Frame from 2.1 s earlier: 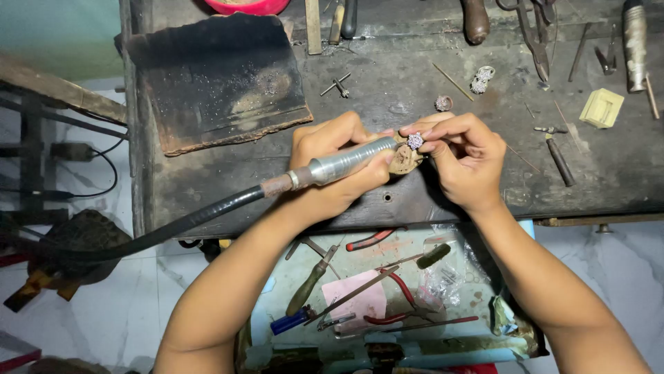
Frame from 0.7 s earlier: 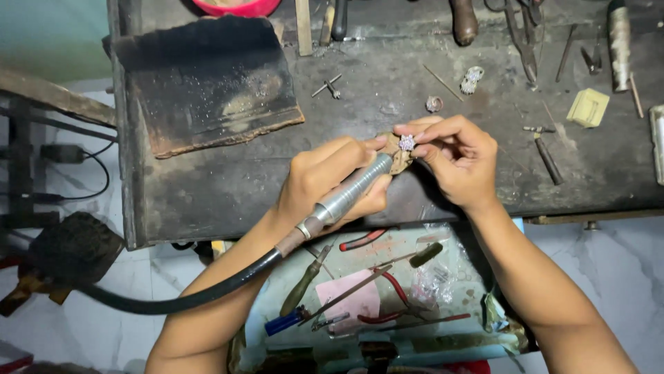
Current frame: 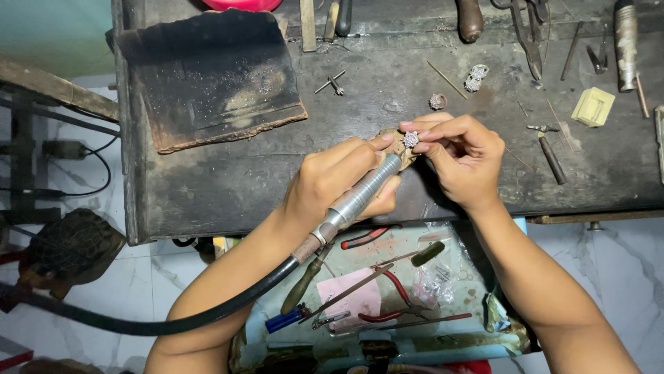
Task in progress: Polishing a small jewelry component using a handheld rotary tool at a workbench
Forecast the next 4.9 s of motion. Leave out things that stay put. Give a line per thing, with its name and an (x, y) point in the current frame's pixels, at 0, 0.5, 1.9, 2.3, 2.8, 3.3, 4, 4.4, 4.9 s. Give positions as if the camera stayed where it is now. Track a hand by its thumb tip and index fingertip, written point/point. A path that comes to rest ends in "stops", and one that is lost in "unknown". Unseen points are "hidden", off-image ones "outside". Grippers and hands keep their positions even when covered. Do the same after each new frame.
silver rotary tool handpiece with black flexible shaft: (361, 193) (366, 190) (337, 165) (342, 162) (353, 167) (381, 177) (350, 172) (353, 176) (358, 179)
left hand: (384, 165)/(381, 171) (389, 170)/(381, 166) (383, 158)/(362, 150) (384, 157)/(363, 145) (389, 158)/(368, 152) (403, 160)/(387, 159) (395, 163)/(373, 156) (396, 165)/(372, 156) (399, 162)/(378, 154)

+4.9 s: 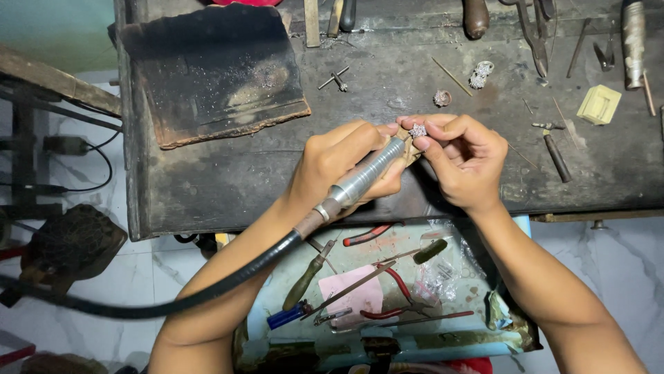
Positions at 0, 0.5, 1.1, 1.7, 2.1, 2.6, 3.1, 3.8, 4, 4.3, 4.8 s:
silver rotary tool handpiece with black flexible shaft: (363, 177) (393, 171) (345, 168) (352, 169) (353, 171) (356, 170) (394, 174) (345, 158) (346, 159) (346, 157) (378, 192)
left hand: (405, 159)/(383, 151) (418, 153)/(400, 150) (398, 158)/(371, 151) (399, 165)/(375, 152) (401, 163)/(376, 155) (403, 163)/(379, 153) (423, 165)/(399, 155) (393, 152)/(369, 147) (393, 152)/(372, 145) (394, 153)/(371, 145) (406, 165)/(392, 167)
right hand: (413, 137)/(427, 140) (414, 139)/(426, 142) (414, 137)/(429, 139) (418, 138)/(424, 125) (416, 137)/(423, 126) (415, 134)/(423, 124) (419, 133)/(427, 126) (415, 136)/(421, 125) stops

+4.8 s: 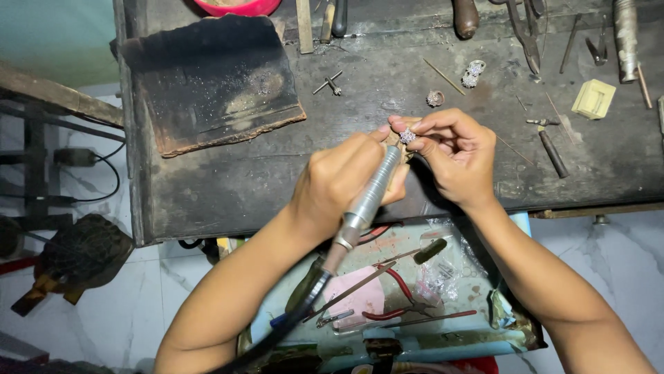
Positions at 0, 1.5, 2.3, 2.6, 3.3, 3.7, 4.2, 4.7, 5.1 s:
silver rotary tool handpiece with black flexible shaft: (370, 192) (362, 177) (343, 179) (353, 187) (355, 187) (366, 181) (391, 168) (332, 166) (340, 167)
left hand: (397, 164)/(383, 167) (392, 153)/(372, 160) (392, 171)/(368, 158) (392, 172)/(372, 162) (389, 167)/(373, 163) (391, 148)/(376, 160) (418, 162)/(385, 151) (380, 157)/(359, 150) (383, 158)/(367, 148)

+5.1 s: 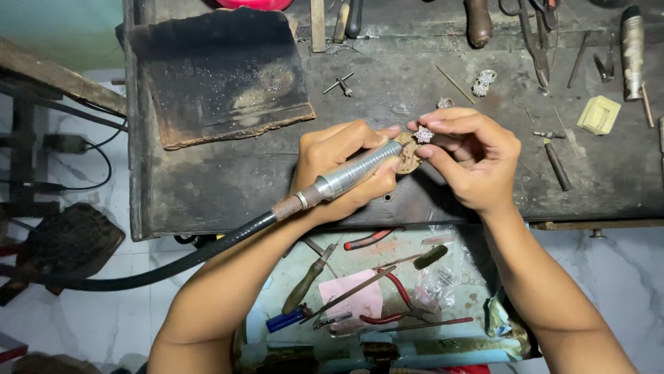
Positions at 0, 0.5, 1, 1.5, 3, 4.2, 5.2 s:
silver rotary tool handpiece with black flexible shaft: (354, 170) (352, 166) (359, 170) (386, 194) (350, 163) (386, 192) (375, 187)
left hand: (399, 164)/(381, 153) (400, 160)/(383, 147) (400, 162)/(381, 151) (412, 168)/(402, 165) (399, 156)/(381, 143) (415, 168)/(399, 166) (403, 175)/(395, 158)
right hand: (418, 146)/(430, 128) (417, 144)/(432, 135) (414, 143)/(430, 144) (411, 142)/(428, 144) (417, 139)/(429, 135) (414, 140)/(431, 147) (416, 139)/(431, 147)

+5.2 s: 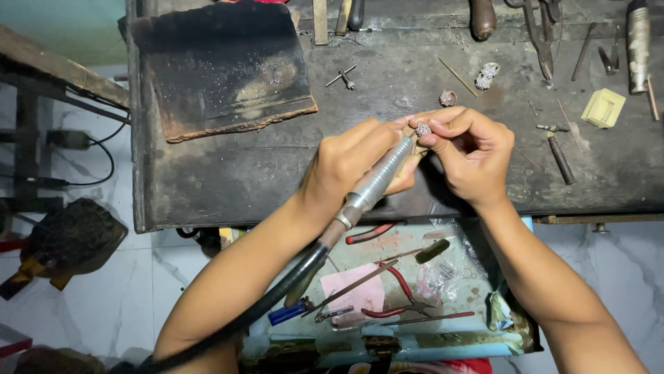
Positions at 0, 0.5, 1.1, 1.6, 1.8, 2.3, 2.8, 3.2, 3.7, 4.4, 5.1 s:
silver rotary tool handpiece with black flexible shaft: (378, 178) (405, 194) (369, 173) (360, 170) (361, 169) (363, 168) (358, 166) (362, 167) (401, 182) (382, 179) (354, 157)
left hand: (406, 165)/(398, 149) (418, 145)/(416, 149) (408, 149)/(395, 142) (401, 157)/(383, 148) (404, 156)/(386, 146) (406, 155)/(388, 145) (404, 153)/(385, 146) (408, 153)/(389, 145) (427, 162)/(415, 148) (414, 157)/(398, 154) (402, 154)/(379, 142)

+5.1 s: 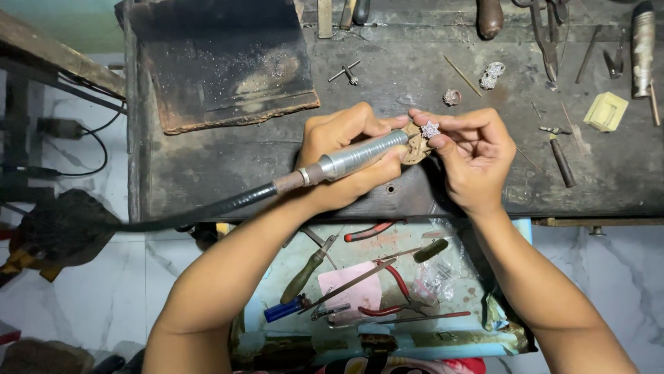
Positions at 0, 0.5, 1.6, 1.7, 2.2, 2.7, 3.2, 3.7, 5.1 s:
silver rotary tool handpiece with black flexible shaft: (358, 155) (363, 157) (374, 164) (357, 162) (370, 170) (372, 167) (394, 150) (373, 173) (357, 154)
left hand: (407, 153)/(383, 140) (407, 156)/(384, 145) (416, 159)/(387, 154) (410, 164)/(379, 152) (413, 161)/(387, 153) (417, 157)/(388, 150) (436, 149)/(398, 144) (414, 166)/(392, 156) (408, 148)/(385, 139)

